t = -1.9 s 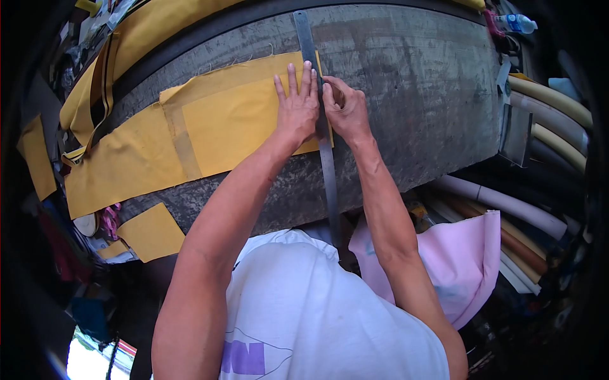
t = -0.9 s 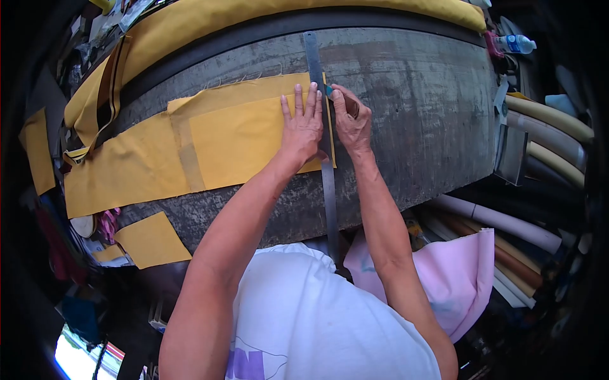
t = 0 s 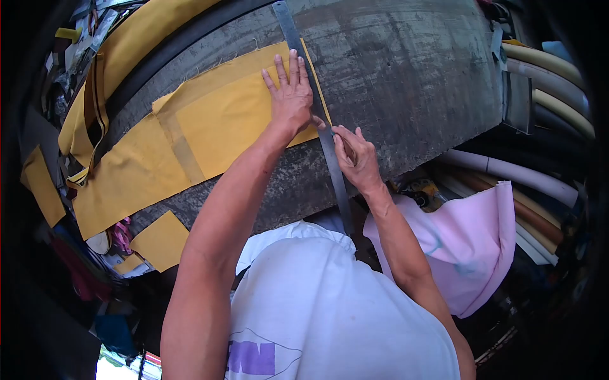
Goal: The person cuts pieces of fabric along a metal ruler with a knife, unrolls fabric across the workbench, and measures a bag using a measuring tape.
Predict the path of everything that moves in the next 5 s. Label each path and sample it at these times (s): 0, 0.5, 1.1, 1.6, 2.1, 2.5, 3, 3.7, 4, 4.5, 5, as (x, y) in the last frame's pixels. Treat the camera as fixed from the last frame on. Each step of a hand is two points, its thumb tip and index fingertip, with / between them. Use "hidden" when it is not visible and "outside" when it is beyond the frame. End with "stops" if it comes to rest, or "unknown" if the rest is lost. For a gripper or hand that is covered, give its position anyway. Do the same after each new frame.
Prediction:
long metal ruler: (324, 133) (323, 132) (322, 130) (334, 100) (276, 88) (260, 81) (253, 82) (265, 75) (265, 75) (263, 75) (229, 90)
knife with brown handle: (347, 148) (336, 131) (387, 94) (372, 217) (407, 81) (389, 54) (386, 53) (386, 55) (385, 53) (385, 50) (200, 71)
yellow fabric offcut strip: (317, 84) (316, 81) (300, 54) stops
right hand: (338, 141)/(336, 132) (337, 132)/(345, 127) (375, 91)/(391, 75) (361, 222)/(371, 198) (403, 82)/(388, 68) (386, 56)/(369, 44) (383, 57)/(365, 45) (390, 57)/(376, 39) (389, 57)/(376, 37) (389, 51)/(378, 35) (187, 87)/(188, 86)

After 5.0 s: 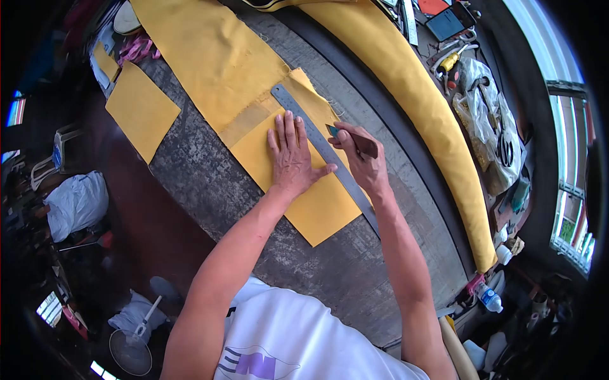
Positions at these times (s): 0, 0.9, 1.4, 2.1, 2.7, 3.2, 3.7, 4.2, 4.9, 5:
long metal ruler: (333, 160) (331, 163) (343, 177) (350, 185) (344, 179) (334, 165) stops
knife with brown handle: (356, 142) (309, 104) (356, 171) (370, 196) (378, 155) (315, 107) (309, 99) (391, 229) (316, 107) (315, 107)
left hand: (335, 166)/(297, 118) (333, 171)/(298, 116) (333, 167)/(296, 118) (348, 186)/(316, 138) (337, 174)/(314, 134) (335, 174)/(302, 120) (337, 174)/(302, 122) unknown
right hand: (341, 132)/(337, 126) (300, 104)/(301, 98) (345, 171)/(343, 163) (363, 195)/(361, 187) (358, 149)/(358, 143) (302, 106)/(303, 99) (298, 102)/(300, 99) (379, 218)/(378, 211) (301, 106)/(303, 99) (300, 105)/(301, 97)

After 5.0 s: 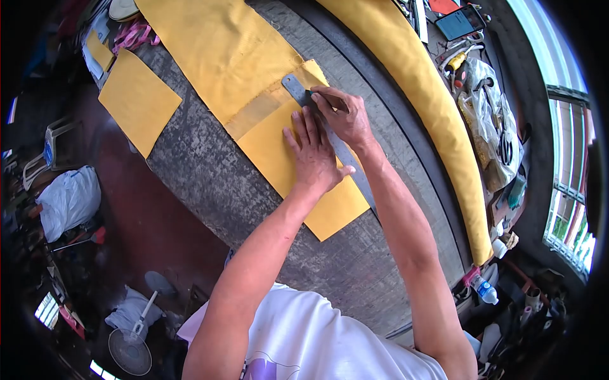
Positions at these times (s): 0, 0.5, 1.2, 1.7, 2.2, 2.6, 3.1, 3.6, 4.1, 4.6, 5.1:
long metal ruler: (347, 160) (352, 167) (357, 173) (353, 171) (349, 169) (308, 183) (235, 145) (227, 144) (226, 145) (230, 138) (235, 127)
knife with brown handle: (331, 100) (330, 102) (394, 193) (444, 41) (396, 240) (333, 287) (186, 223) (177, 210) (178, 208) (261, 176) (320, 98)
yellow fabric offcut strip: (317, 76) (317, 76) (356, 139) (374, 50) (354, 59) stops
right hand: (316, 97)/(316, 89) (322, 107)/(323, 104) (393, 194)/(398, 187) (423, 27)/(424, 32) (388, 245)/(400, 234) (329, 282)/(333, 282) (182, 217)/(183, 219) (175, 200)/(175, 204) (176, 197)/(173, 204) (272, 163)/(269, 156) (321, 84)/(325, 83)

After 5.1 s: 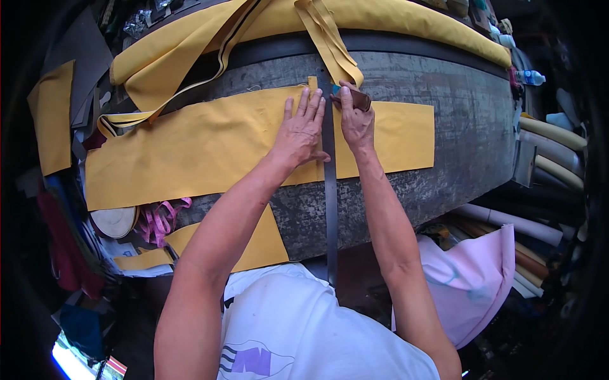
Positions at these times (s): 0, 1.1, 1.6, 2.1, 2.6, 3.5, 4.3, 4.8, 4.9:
knife with brown handle: (353, 97) (347, 95) (352, 189) (358, 107) (352, 94) (355, 88) (348, 86) (352, 205) (352, 208)
right hand: (345, 89)/(339, 84) (339, 92)/(337, 89) (343, 184)/(343, 178) (346, 99)/(345, 92) (340, 85)/(338, 81) (346, 80)/(346, 78) (339, 80)/(337, 78) (343, 197)/(343, 191) (345, 201)/(346, 194)

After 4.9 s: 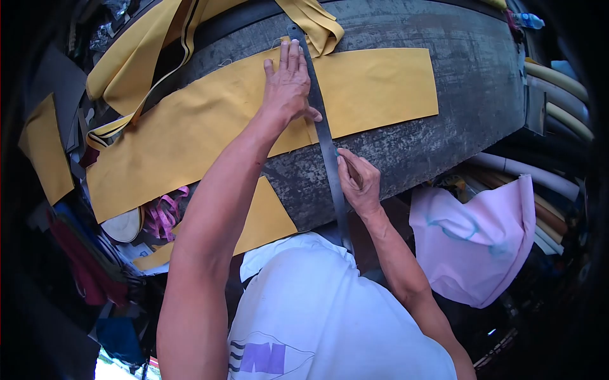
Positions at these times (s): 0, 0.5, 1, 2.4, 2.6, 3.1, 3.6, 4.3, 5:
long metal ruler: (324, 136) (322, 131) (323, 132) (319, 131) (318, 129) (318, 128) (342, 190) (376, 113) (376, 113)
knife with brown handle: (351, 168) (331, 45) (326, 34) (334, 208) (334, 205) (334, 204) (344, 226) (438, 141) (445, 147)
yellow fabric rectangle: (377, 90) (377, 90) (377, 90) (393, 91) (392, 91) (397, 91) (358, 136) (352, 169) (352, 169)
yellow fabric rectangle: (262, 217) (262, 217) (262, 217) (262, 217) (262, 217) (262, 217) (262, 217) (262, 217) (230, 230)
left hand: (315, 118)/(299, 50) (314, 117)/(299, 49) (313, 119)/(299, 49) (349, 74)/(341, 56) (353, 76)/(344, 61) (368, 109)/(360, 102) (328, 170)/(326, 157) (279, 220)/(271, 216) (198, 242)/(189, 243)
right hand: (343, 161)/(343, 154) (316, 36)/(316, 35) (310, 31)/(315, 37) (338, 209)/(347, 192) (339, 207)/(348, 191) (337, 208)/(347, 192) (343, 234)/(359, 210) (435, 149)/(441, 135) (264, 224)/(271, 203)

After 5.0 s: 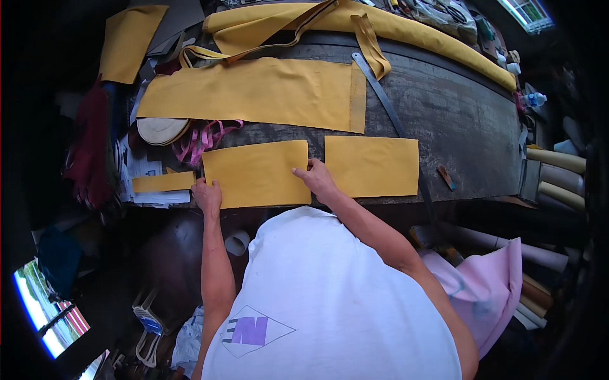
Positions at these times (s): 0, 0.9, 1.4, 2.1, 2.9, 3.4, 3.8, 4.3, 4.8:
yellow fabric rectangle: (257, 174) (376, 166) (379, 167) (378, 165) (375, 166) (299, 163) (293, 163) stops
left hand: (215, 181)/(205, 179) (334, 165)/(330, 166) (334, 163)/(328, 163) (335, 169)/(322, 162) (336, 167)/(334, 162) (256, 169)/(256, 164) stops
right hand: (294, 170)/(303, 165) (415, 168)/(415, 165) (416, 169)/(414, 164) (403, 174)/(419, 164) (409, 169)/(416, 161) (348, 173)/(354, 162) (344, 171)/(352, 160) (342, 169)/(353, 158) (363, 114)/(376, 110)

